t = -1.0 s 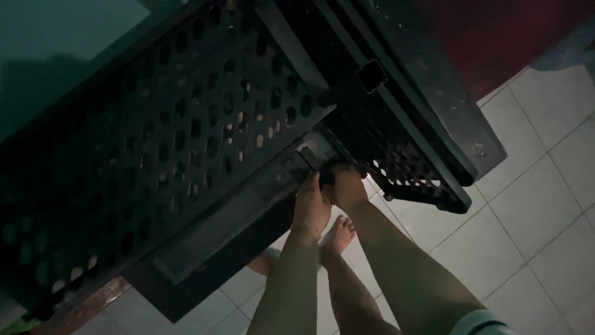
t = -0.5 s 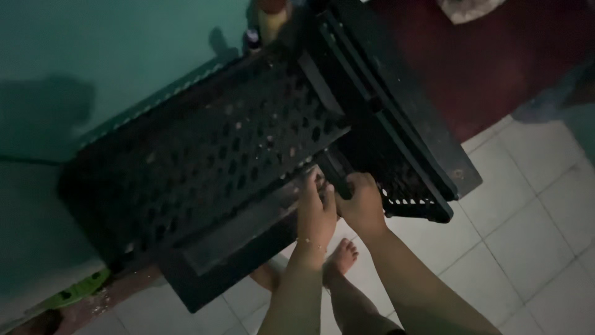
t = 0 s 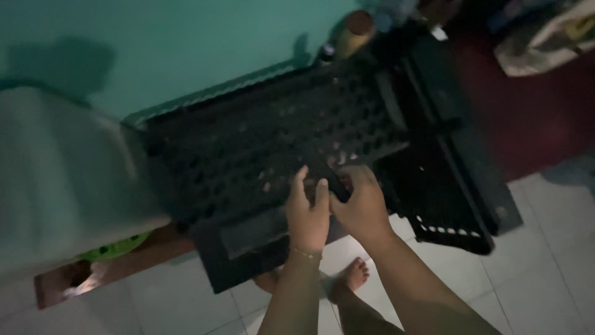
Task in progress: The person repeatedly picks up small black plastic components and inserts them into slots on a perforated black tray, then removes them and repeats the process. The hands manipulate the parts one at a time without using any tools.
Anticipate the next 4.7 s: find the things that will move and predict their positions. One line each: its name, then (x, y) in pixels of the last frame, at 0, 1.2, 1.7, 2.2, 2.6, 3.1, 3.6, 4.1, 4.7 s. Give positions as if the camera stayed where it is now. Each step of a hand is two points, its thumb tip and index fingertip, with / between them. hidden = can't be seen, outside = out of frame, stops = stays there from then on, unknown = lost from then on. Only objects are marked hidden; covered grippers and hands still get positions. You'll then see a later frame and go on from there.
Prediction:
black plastic square post: (330, 178) (135, 138) (145, 142) (159, 144) (162, 145) (166, 141) stops
left hand: (323, 181)/(307, 166) (130, 165)/(117, 145) (129, 161)/(128, 148) (139, 161)/(141, 150) (138, 164)/(141, 148) (176, 189)/(156, 171) (309, 201)/(302, 176) (405, 195)/(402, 173) (405, 207)/(396, 197)
right hand: (328, 190)/(340, 172) (149, 153)/(134, 140) (150, 160)/(148, 145) (160, 158)/(158, 148) (170, 156)/(170, 150) (199, 182)/(191, 148) (312, 201)/(311, 178) (404, 198)/(405, 179) (411, 206)/(413, 195)

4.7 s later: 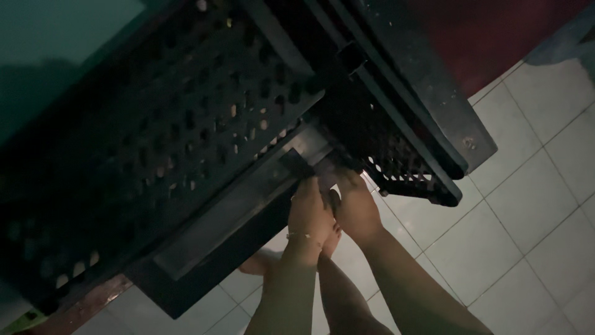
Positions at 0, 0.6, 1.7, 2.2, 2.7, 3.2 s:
black plastic square post: (301, 167) (305, 166) (284, 184) (80, 257) outside outside
left hand: (324, 191)/(315, 177) (315, 193)/(306, 175) (275, 219)/(273, 195) outside/(71, 284) outside outside
right hand: (329, 191)/(330, 176) (314, 178)/(315, 162) (287, 215)/(289, 190) (64, 333)/(20, 296) outside outside

